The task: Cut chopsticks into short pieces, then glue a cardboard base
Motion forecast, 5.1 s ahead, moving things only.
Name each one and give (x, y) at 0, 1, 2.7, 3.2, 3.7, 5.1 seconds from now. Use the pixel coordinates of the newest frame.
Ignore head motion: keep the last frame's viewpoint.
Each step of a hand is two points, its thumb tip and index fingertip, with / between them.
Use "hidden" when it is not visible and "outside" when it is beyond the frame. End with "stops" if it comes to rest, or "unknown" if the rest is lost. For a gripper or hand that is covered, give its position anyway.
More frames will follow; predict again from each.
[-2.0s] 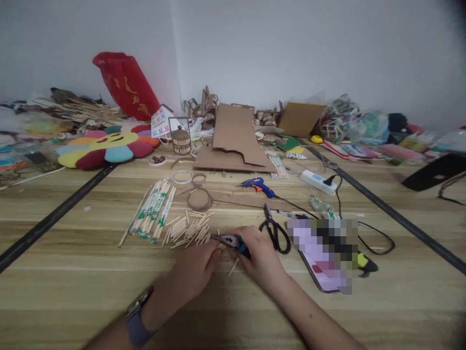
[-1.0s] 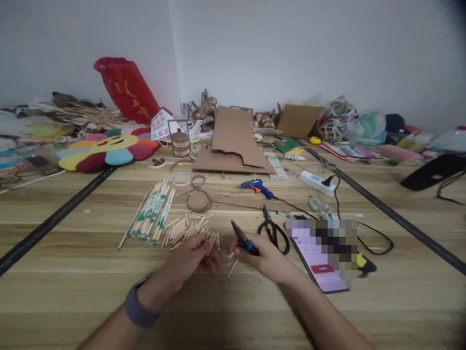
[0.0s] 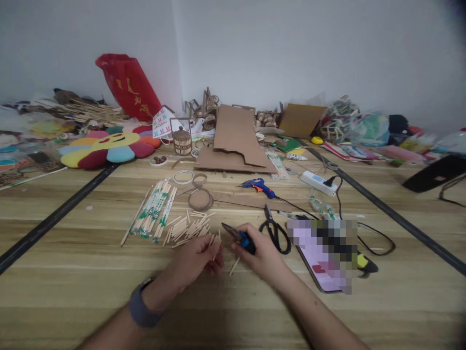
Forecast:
blue-handled pliers: (242, 238) (219, 257) (242, 235) (238, 238) (237, 237) (241, 255)
left hand: (224, 242)/(219, 256) (193, 222)/(196, 222) (179, 190)/(179, 198) (188, 198)/(184, 204) (171, 198)/(167, 203) (230, 241)/(224, 260)
right hand: (235, 246)/(234, 241) (227, 263)/(216, 253) (242, 243)/(234, 233) (239, 246)/(231, 236) (240, 246)/(231, 236) (237, 230)/(232, 237)

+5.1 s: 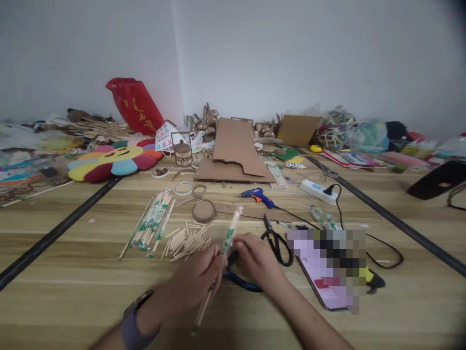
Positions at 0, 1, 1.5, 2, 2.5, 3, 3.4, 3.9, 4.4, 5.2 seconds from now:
green-printed chopstick wrapper: (225, 251) (240, 265) (287, 323) (287, 261) (287, 228) (288, 207) stops
wooden chopstick: hidden (256, 227) (233, 287) (216, 240) (206, 215) (242, 231) (233, 241) (213, 225) (201, 221) (205, 225)
wooden chopstick: hidden hidden hidden hidden (210, 214) (217, 234) stops
left hand: (227, 253)/(221, 274) (233, 274)/(231, 296) (225, 277)/(227, 274) (195, 235)/(201, 233) (191, 232)/(190, 239) (225, 258)/(225, 282) (231, 266)/(236, 290) (223, 253)/(227, 264) (216, 246)/(224, 257) (215, 247)/(219, 250)
right hand: (234, 242)/(230, 249) (248, 236)/(243, 259) (235, 296)/(262, 324) unknown

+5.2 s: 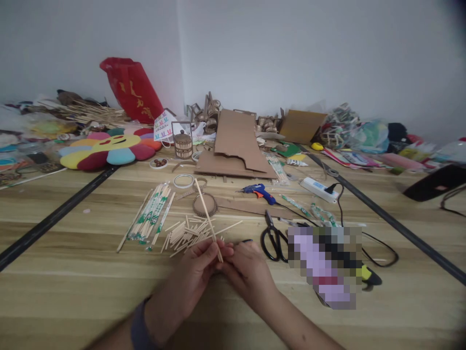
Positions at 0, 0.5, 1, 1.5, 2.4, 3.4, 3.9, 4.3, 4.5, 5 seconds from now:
blue-handled pliers: (243, 269) (243, 269) (231, 274) (236, 247) (238, 256) (237, 260) (239, 261) (235, 259) stops
wooden chopstick: (208, 220) (203, 214) (183, 202) (192, 201) (230, 230) (232, 237) stops
left hand: (220, 244)/(223, 246) (218, 240)/(220, 244) (201, 225)/(202, 228) (203, 224)/(202, 233) (228, 259)/(227, 268) (230, 262)/(227, 275) (229, 263)/(223, 278) (226, 259)/(220, 273) (228, 256)/(223, 272) (227, 254)/(223, 271)
right hand: (218, 263)/(221, 263) (221, 279)/(226, 258) (249, 281)/(230, 265) (246, 260)/(232, 249) (247, 276)/(233, 266) (247, 285)/(234, 274) (249, 285)/(231, 276) (244, 280)/(226, 272) (248, 287)/(229, 273) (249, 288)/(231, 276)

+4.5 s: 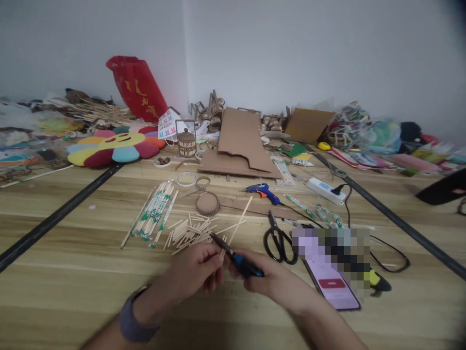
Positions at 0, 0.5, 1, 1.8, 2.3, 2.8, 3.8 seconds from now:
blue-handled pliers: (239, 261) (237, 260) (237, 261) (242, 249) (240, 249) (257, 250) (241, 265)
wooden chopstick: (234, 233) (234, 235) (236, 234) (258, 240) (261, 245) (245, 260) (249, 248)
left hand: (230, 256)/(225, 272) (229, 254)/(226, 271) (229, 255)/(220, 272) (223, 256)/(224, 268) (216, 262)/(219, 266) (230, 255)/(224, 273) (241, 269)/(236, 286)
right hand: (251, 288)/(231, 273) (251, 289)/(233, 276) (242, 278)/(226, 269) (245, 254)/(236, 243) (237, 253)/(240, 253) (243, 255)/(245, 259) (235, 271)/(226, 253)

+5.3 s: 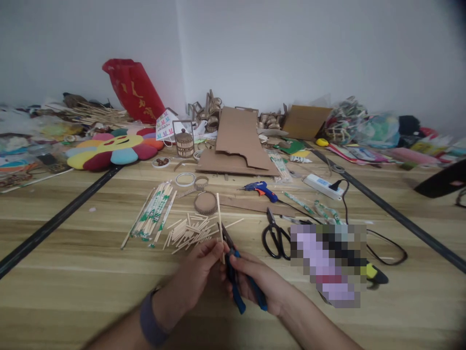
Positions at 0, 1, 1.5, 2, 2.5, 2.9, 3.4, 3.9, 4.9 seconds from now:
blue-handled pliers: (236, 262) (239, 258) (237, 258) (237, 260) (234, 257) (235, 258) (235, 259) (235, 259) (239, 251)
wooden chopstick: (221, 226) (227, 235) (231, 238) (231, 239) (229, 237) (231, 237) (230, 238) (231, 238) (248, 242)
left hand: (228, 245)/(229, 256) (229, 249)/(226, 262) (231, 253)/(227, 269) (229, 255)/(224, 270) (226, 252)/(219, 263) (228, 248)/(224, 266) (226, 250)/(222, 266) (224, 249)/(219, 265) (222, 255)/(228, 261)
right hand: (229, 260)/(224, 264) (248, 283)/(230, 270) (247, 286)/(234, 276) (246, 285)/(232, 274) (241, 279)/(229, 271) (243, 287)/(230, 271) (244, 286)/(232, 274) (245, 284)/(231, 272) (240, 254)/(234, 250)

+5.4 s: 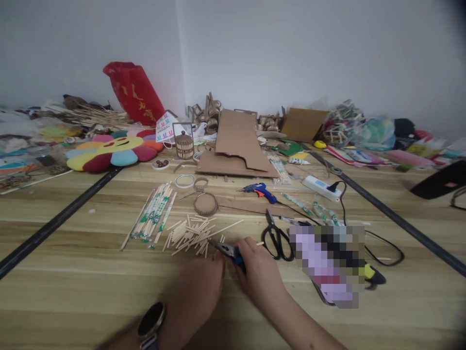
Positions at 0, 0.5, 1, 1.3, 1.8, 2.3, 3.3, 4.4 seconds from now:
blue-handled pliers: (232, 253) (250, 248) (237, 264) (236, 267) (241, 254) (229, 257) (242, 259) (239, 263)
wooden chopstick: (250, 247) (236, 257) (231, 252) (227, 248) (222, 243) (226, 240) (223, 247) (232, 249)
short chopstick piece: hidden (223, 250) (221, 254) (220, 257) (218, 261) (217, 258) (215, 253) (221, 257)
left hand: (219, 260)/(223, 265) (229, 248)/(223, 264) (234, 265)/(232, 280) (238, 272)/(234, 284) (230, 249)/(230, 258) (231, 260)/(233, 257) (227, 249)/(223, 267) (231, 259)/(224, 279)
right hand: (239, 259)/(235, 256) (240, 253)/(238, 253) (237, 274)/(225, 255) (237, 279)/(221, 255) (226, 267)/(233, 232) (223, 271)/(224, 236) (237, 270)/(238, 276) (237, 273)/(232, 278)

